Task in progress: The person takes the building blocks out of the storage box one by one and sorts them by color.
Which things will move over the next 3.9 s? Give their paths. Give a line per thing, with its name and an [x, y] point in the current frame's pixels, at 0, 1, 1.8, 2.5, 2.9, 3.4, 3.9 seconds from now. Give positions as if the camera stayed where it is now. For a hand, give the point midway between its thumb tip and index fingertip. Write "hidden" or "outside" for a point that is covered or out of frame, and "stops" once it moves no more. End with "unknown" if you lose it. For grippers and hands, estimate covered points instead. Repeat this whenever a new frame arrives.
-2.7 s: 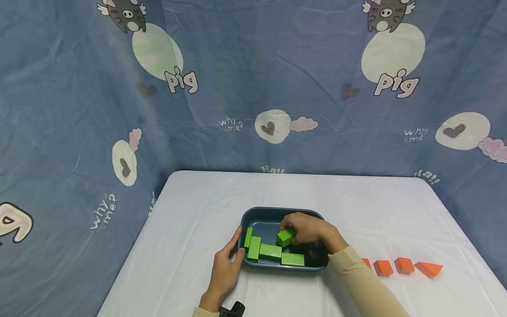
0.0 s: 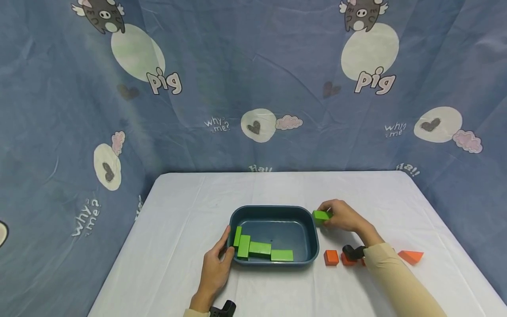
right hand: [312, 219] [311, 222] [303, 206] [279, 206] [263, 218] [256, 223] [256, 228]

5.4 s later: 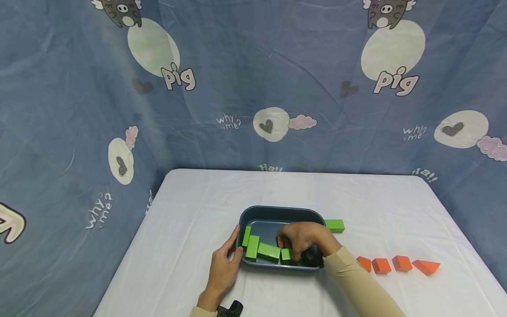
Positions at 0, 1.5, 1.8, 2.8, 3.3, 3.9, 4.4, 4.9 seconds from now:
green rectangular block: [289, 255] [301, 217] [315, 213] [361, 213] [364, 218] [364, 224] stops
right hand: [282, 253] [289, 218] [301, 215] [344, 214] [347, 219] [348, 225] [348, 225] [348, 212]

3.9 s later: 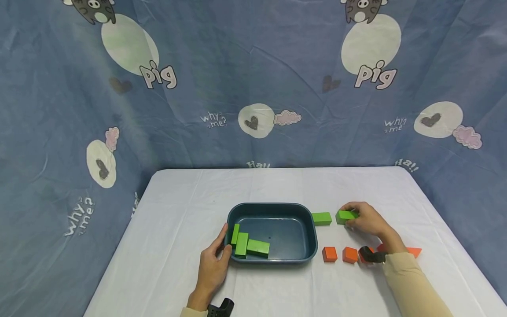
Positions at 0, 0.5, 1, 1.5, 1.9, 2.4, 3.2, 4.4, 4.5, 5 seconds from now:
right hand: [335, 218] [335, 218] [334, 205] [321, 195] [303, 191] [281, 192] [256, 210] [250, 234] [251, 237] [253, 246]

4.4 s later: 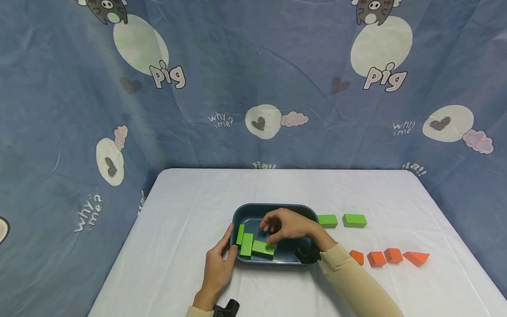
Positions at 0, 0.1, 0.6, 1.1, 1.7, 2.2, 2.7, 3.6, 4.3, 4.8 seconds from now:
green rectangular block: [263, 249] [263, 249] [263, 248] [264, 246] [265, 238] [267, 229] [279, 221] [315, 207] [353, 205] [374, 208]
right hand: [256, 234] [256, 238] [258, 247] [260, 247] [258, 237] [260, 230] [271, 222] [307, 207] [344, 206] [364, 210]

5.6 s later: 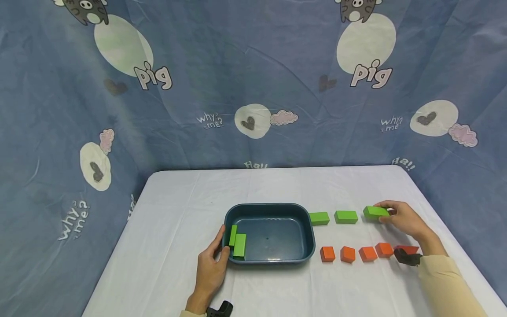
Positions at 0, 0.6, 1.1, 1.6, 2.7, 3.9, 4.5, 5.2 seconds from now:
right hand: [367, 213] [369, 217] [370, 217] [364, 205] [309, 186] [250, 199] [237, 215] [232, 237]

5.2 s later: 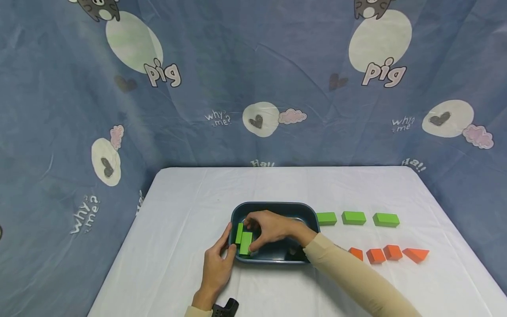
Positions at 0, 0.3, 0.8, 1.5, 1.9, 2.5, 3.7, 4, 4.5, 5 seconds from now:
green rectangular block: [246, 243] [246, 243] [246, 244] [250, 235] [254, 225] [282, 204] [354, 193] [368, 193] [389, 193] [413, 200]
right hand: [239, 235] [238, 242] [239, 244] [242, 233] [246, 224] [274, 204] [344, 194] [357, 194] [379, 195] [402, 201]

